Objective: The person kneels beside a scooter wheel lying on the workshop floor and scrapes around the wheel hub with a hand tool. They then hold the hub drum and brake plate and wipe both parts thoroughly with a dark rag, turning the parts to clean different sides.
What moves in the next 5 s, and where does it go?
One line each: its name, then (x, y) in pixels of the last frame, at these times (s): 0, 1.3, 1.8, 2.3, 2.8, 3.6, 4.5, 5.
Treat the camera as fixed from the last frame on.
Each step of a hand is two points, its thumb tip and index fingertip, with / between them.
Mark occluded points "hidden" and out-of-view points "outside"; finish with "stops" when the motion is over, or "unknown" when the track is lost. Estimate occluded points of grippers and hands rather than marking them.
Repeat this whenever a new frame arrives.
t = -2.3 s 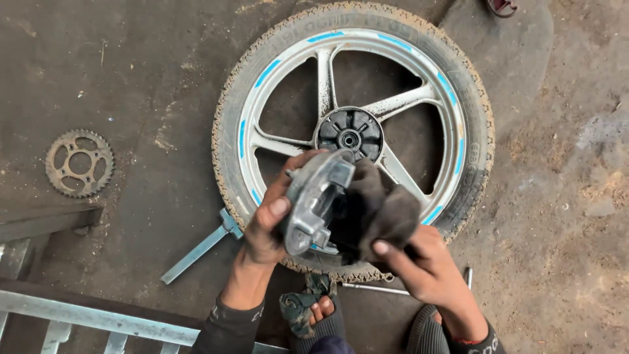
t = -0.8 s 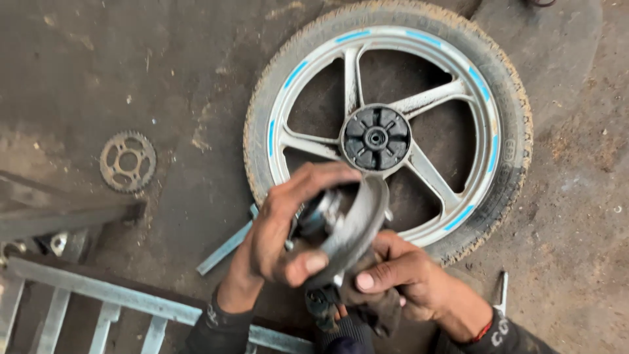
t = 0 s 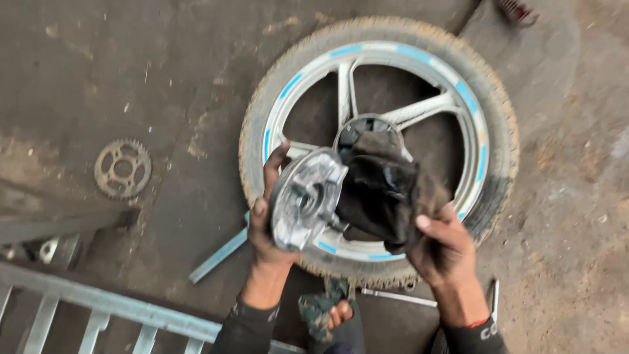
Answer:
round silver metal hub plate: (307, 199) (315, 217) (318, 225) (327, 231) (284, 204) (303, 211) (308, 212) (321, 227)
dark rag: (381, 192) (371, 236) (368, 237) (371, 253) (384, 238) (370, 225) (390, 216) (384, 229)
left hand: (254, 199)/(292, 147) (279, 217)/(316, 177) (290, 241)/(318, 191) (300, 259)/(324, 200) (227, 214)/(265, 178) (262, 209)/(295, 179) (258, 207)/(296, 176) (297, 214)/(317, 193)
right hand: (435, 221)/(416, 194) (356, 278)/(338, 248) (357, 283)/(349, 257) (372, 259)/(348, 249) (437, 250)/(411, 233) (364, 233)/(364, 217) (383, 227)/(384, 207) (354, 259)/(341, 229)

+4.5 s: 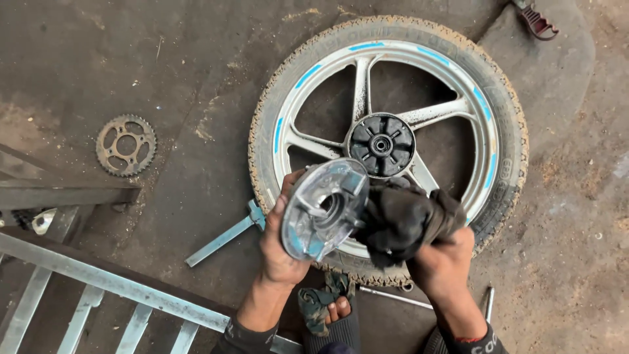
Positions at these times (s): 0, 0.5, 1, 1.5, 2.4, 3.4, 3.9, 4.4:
round silver metal hub plate: (325, 209) (341, 225) (335, 235) (340, 239) (290, 201) (283, 198) (293, 192) (295, 194)
dark rag: (406, 220) (399, 233) (386, 246) (372, 250) (446, 227) (379, 205) (377, 216) (374, 211)
left hand: (278, 200)/(315, 172) (321, 210)/(336, 191) (318, 223)/(328, 201) (325, 236)/(329, 202) (227, 217)/(269, 180) (236, 215)/(268, 187) (249, 202)/(281, 178) (247, 202)/(282, 169)
right hand: (398, 231)/(401, 212) (365, 260)/(356, 229) (351, 273)/(331, 245) (358, 283)/(346, 284) (484, 229)/(450, 194) (388, 238)/(377, 220) (393, 236)/(405, 234) (384, 235)/(389, 225)

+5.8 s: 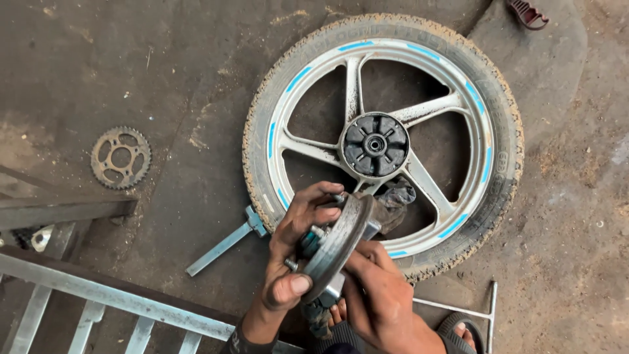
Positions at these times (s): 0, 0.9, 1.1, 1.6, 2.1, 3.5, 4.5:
round silver metal hub plate: (335, 248) (316, 194) (311, 192) (311, 191) (311, 197) (322, 234) (315, 225)
dark rag: (391, 205) (374, 225) (453, 197) (393, 204) (392, 199) (374, 206) (372, 205)
left hand: (304, 279)/(334, 214) (265, 219)/(306, 165) (249, 206)/(296, 167) (258, 200)/(299, 169) (261, 190)/(304, 166) (290, 207)/(330, 201) (290, 204)/(316, 196)
right hand: (346, 273)/(337, 250) (413, 220)/(392, 210) (506, 206)/(475, 175) (440, 198)/(419, 173) (426, 184)/(427, 182) (344, 251)/(329, 232) (349, 270)/(320, 223)

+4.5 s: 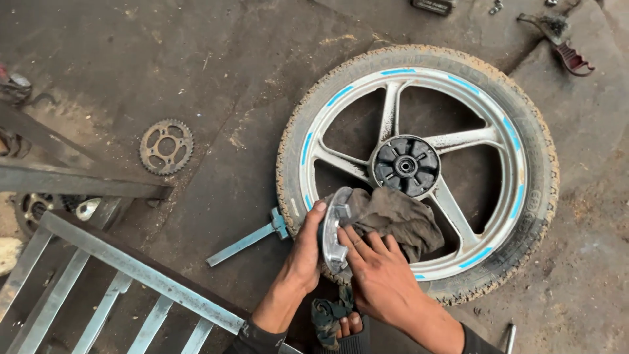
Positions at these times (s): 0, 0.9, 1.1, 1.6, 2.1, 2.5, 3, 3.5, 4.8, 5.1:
round silver metal hub plate: (336, 230) (357, 233) (362, 237) (354, 235) (348, 235) (329, 220) (336, 218) (337, 238) (359, 244) (384, 237)
dark rag: (395, 219) (395, 238) (413, 220) (413, 226) (388, 242) (410, 229) (421, 209) (387, 221) hidden hidden
left hand: (317, 206)/(341, 203) (325, 207)/(363, 198) (333, 212)/(367, 201) (334, 219)/(355, 196) (319, 225)/(344, 190) (288, 217)/(321, 202) (298, 210)/(326, 200) (320, 207)/(349, 205) (352, 237)/(366, 204) (366, 259)/(374, 196)
right hand: (363, 279)/(343, 229) (405, 238)/(405, 229) (384, 242)/(384, 231) (375, 263)/(363, 225) (408, 246)/(392, 233) (435, 223)/(426, 217) (438, 220)/(433, 213) (398, 275)/(385, 262) unknown

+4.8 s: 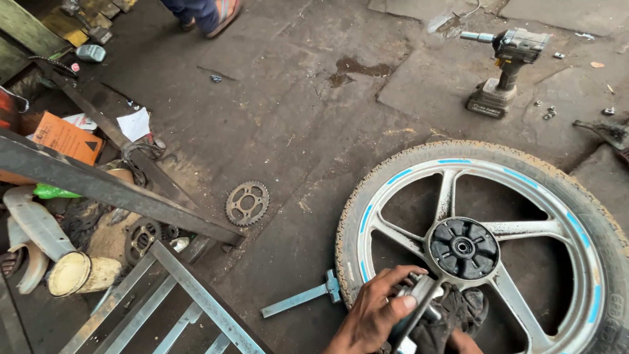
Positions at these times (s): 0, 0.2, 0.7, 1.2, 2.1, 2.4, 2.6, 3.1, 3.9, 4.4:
round silver metal hub plate: (414, 310) (438, 306) (421, 305) (437, 313) (420, 279) (423, 289) (415, 300) (423, 300) (430, 287) (429, 280)
dark rag: hidden hidden hidden hidden (510, 299) (487, 274) (482, 284) (523, 300) (455, 325) (444, 324)
left hand: (408, 298)/(420, 275) (420, 322)/(428, 267) (411, 268)/(434, 286) (427, 350)/(441, 270) (433, 338)/(389, 251) (435, 349)/(397, 261) (347, 284)/(378, 244) (367, 281)/(417, 276) (409, 303)/(424, 280) (411, 298)/(424, 276)

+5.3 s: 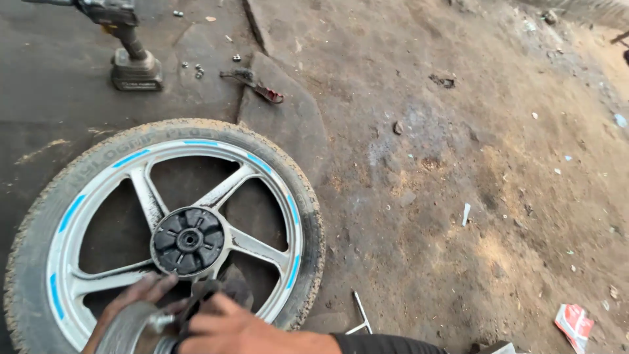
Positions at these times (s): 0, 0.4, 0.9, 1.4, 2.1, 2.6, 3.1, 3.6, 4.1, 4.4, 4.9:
round silver metal hub plate: (138, 332) (156, 338) (188, 348) outside outside (141, 350) outside (127, 350) (152, 353) (170, 349) outside
dark rag: (218, 295) (210, 306) (212, 303) (207, 294) (240, 299) (307, 221) (284, 223) (284, 218) (273, 215) (233, 254) (233, 258)
left hand: (135, 322)/(149, 287) (126, 335)/(125, 312) (174, 323)/(178, 308) outside/(152, 289) outside/(110, 283) outside/(132, 270) outside/(113, 285) outside/(113, 288) outside/(142, 291) (107, 338)/(170, 283) (126, 331)/(191, 295)
right hand: outside outside outside outside (254, 256)/(239, 262) (314, 205)/(307, 196) (316, 199)/(316, 189) (287, 253)/(294, 247) (271, 258)/(271, 246) (239, 321)/(226, 301) (250, 343)/(193, 342)

